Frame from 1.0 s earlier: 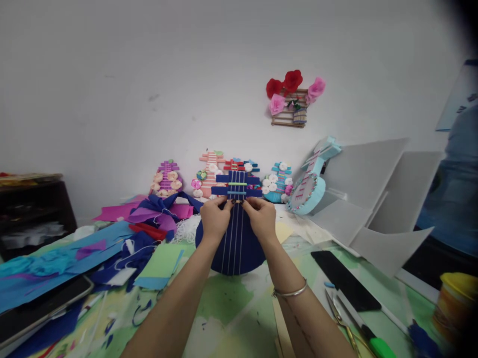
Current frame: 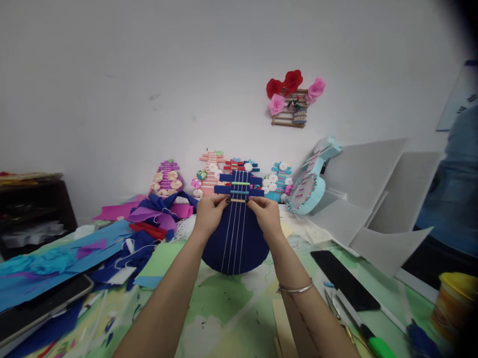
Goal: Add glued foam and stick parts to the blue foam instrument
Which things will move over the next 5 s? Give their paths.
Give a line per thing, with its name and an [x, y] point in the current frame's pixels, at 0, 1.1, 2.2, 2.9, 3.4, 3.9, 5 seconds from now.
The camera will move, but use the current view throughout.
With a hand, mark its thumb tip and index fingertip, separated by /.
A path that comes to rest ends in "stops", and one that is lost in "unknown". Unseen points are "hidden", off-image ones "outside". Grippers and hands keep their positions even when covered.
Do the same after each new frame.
blue foam stringed instrument: [236, 235] [247, 235] [247, 235] [238, 234] [234, 232] stops
left hand: [229, 199]/[231, 195] [243, 209]/[241, 207] [244, 214]/[244, 208] [233, 211]/[231, 202] [229, 211]/[228, 203] [228, 212]/[226, 200] [231, 212]/[229, 204]
right hand: [248, 200]/[246, 200] [284, 183]/[282, 173] [283, 185]/[275, 179] [251, 208]/[250, 201] [283, 184]/[282, 186] unknown

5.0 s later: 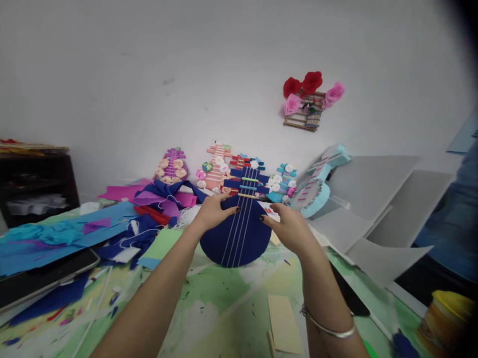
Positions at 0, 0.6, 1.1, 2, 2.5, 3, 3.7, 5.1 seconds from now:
blue foam stringed instrument: [238, 227] [244, 227] [243, 229] [258, 231] [237, 255] [234, 248] [230, 250] [225, 252]
green paper square: [164, 244] [164, 244] [164, 244] [164, 244] [168, 241] [172, 238] [200, 231] [243, 274]
stack of green and blue paper: [159, 254] [159, 254] [159, 254] [159, 254] [159, 254] [159, 254] [159, 254] [164, 239]
left hand: [238, 206]/[236, 199] [246, 199]/[240, 201] [246, 199]/[244, 196] [207, 259]/[208, 245] [174, 251]/[175, 239] [165, 254]/[164, 234] [194, 247]/[188, 230] [168, 242]/[166, 242]
right hand: [264, 216]/[265, 210] [257, 201]/[253, 204] [255, 201]/[249, 208] [272, 231]/[274, 223] [260, 260]/[266, 249] [259, 257]/[270, 241] [259, 267]/[255, 267] [252, 266]/[252, 265]

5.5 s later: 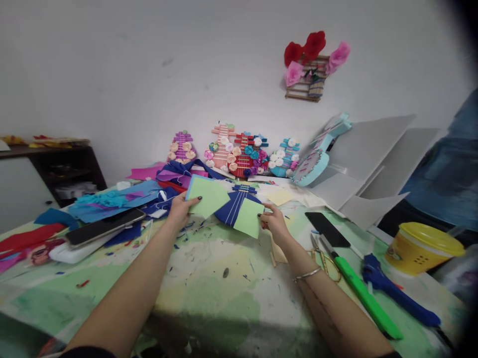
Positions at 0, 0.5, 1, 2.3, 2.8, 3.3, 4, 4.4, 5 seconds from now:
green paper square: [249, 218] [245, 210] [233, 210] [229, 224] [225, 221] [224, 228] [225, 225] [227, 229] [226, 230]
stack of green and blue paper: [207, 196] [222, 216] [223, 228] [187, 213] stops
gold-handled scissors: [323, 259] [323, 259] [323, 259] [323, 259] [316, 254] [317, 256] [262, 234] [261, 239] [259, 239]
left hand: [202, 198]/[199, 191] [219, 212]/[220, 193] [226, 215]/[225, 203] [232, 219]/[228, 208] [229, 211]/[230, 214] stops
right hand: [260, 217]/[261, 205] [258, 213]/[262, 204] [244, 220]/[248, 213] [252, 222]/[247, 217] [321, 264]/[322, 258] [323, 266]/[316, 241] [250, 231]/[257, 235] [248, 238]/[256, 242] [251, 235]/[253, 241]

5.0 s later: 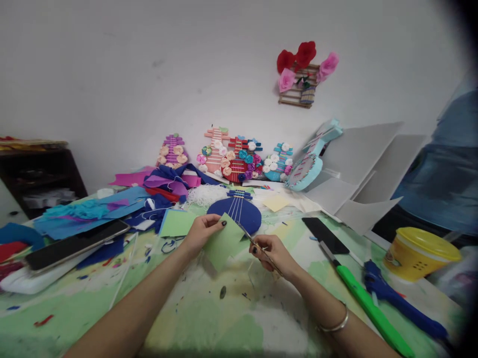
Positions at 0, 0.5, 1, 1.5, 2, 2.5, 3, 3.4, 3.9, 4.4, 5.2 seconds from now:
green paper square: [223, 243] [223, 243] [223, 241] [225, 245] [228, 248] [229, 254] [229, 255] [228, 255] [229, 256] [225, 245] [227, 250]
gold-handled scissors: [260, 252] [260, 253] [259, 252] [260, 252] [260, 254] [259, 257] [258, 258] [258, 258] [259, 259] [284, 237] [291, 252]
left hand: [228, 223]/[227, 223] [228, 223]/[227, 224] [228, 223]/[226, 223] [232, 227]/[229, 226] [234, 229]/[232, 229] [237, 234]/[236, 234] [237, 235]/[236, 235] [237, 236]/[237, 236] [238, 236]/[236, 236] [230, 231]/[227, 221] [231, 240]/[232, 225]
right hand: [251, 248]/[253, 253] [249, 249]/[254, 256] [248, 251]/[255, 260] [246, 251]/[255, 257] [247, 251]/[255, 260] [245, 253]/[258, 261] [245, 253]/[258, 263] [245, 253]/[256, 263] [247, 253]/[258, 264] [288, 237]/[284, 232] [312, 216]/[304, 214]

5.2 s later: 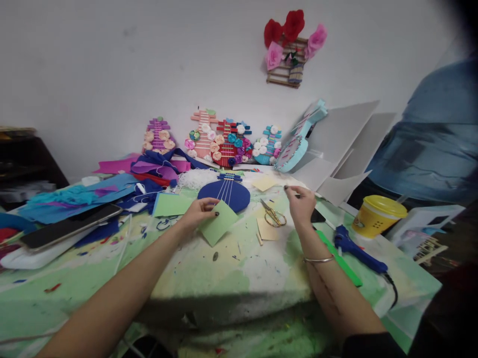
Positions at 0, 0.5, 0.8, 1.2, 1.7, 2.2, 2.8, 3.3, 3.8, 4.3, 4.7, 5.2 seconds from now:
green paper square: [217, 223] [214, 241] [225, 213] [254, 196] [250, 196] [251, 197] [250, 198] [251, 198] [250, 199] [224, 229] stops
thin wooden stick: [259, 239] [259, 239] [259, 239] [259, 239] [259, 239] [259, 239] [259, 239] [259, 239] [259, 239] [239, 239] [228, 244] [227, 245]
left hand: [220, 214]/[221, 203] [226, 229]/[230, 224] [222, 212]/[225, 209] [250, 264]/[258, 236] [195, 239]/[194, 231] [165, 232]/[155, 230] [175, 231]/[161, 229] [211, 239]/[200, 226] [237, 244]/[235, 223] [204, 229]/[210, 228] [222, 243]/[225, 244] [218, 242]/[223, 247]
right hand: [293, 189]/[286, 189] [237, 227]/[229, 226] [249, 211]/[245, 213] [273, 196]/[272, 194] [269, 197]/[269, 195] [268, 197]/[268, 196] [268, 198]/[268, 196] [268, 198]/[268, 196] [268, 198]/[267, 197] [236, 237]/[230, 243] [241, 238]/[232, 243] [237, 240]/[232, 244]

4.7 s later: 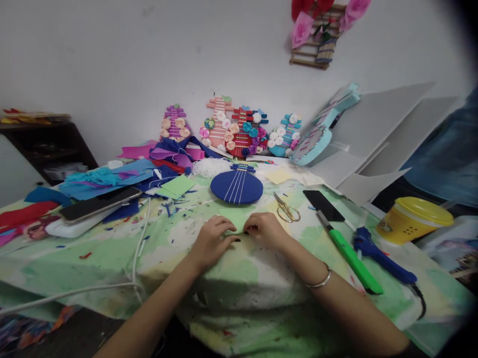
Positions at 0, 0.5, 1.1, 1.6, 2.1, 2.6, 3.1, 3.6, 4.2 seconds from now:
left hand: [234, 233]/[236, 234] [229, 231]/[233, 236] [231, 232]/[234, 236] [230, 232]/[233, 235] [226, 233]/[231, 236] [222, 232]/[226, 235] [221, 235]/[224, 234] [224, 235]/[229, 236] [225, 236]/[231, 236]
right hand: [252, 230]/[243, 234] [248, 231]/[243, 235] [240, 234]/[241, 234] [245, 231]/[240, 233] [249, 230]/[246, 232] [250, 229]/[247, 231] [250, 231]/[246, 232] [246, 232]/[241, 234] [245, 234]/[239, 236]

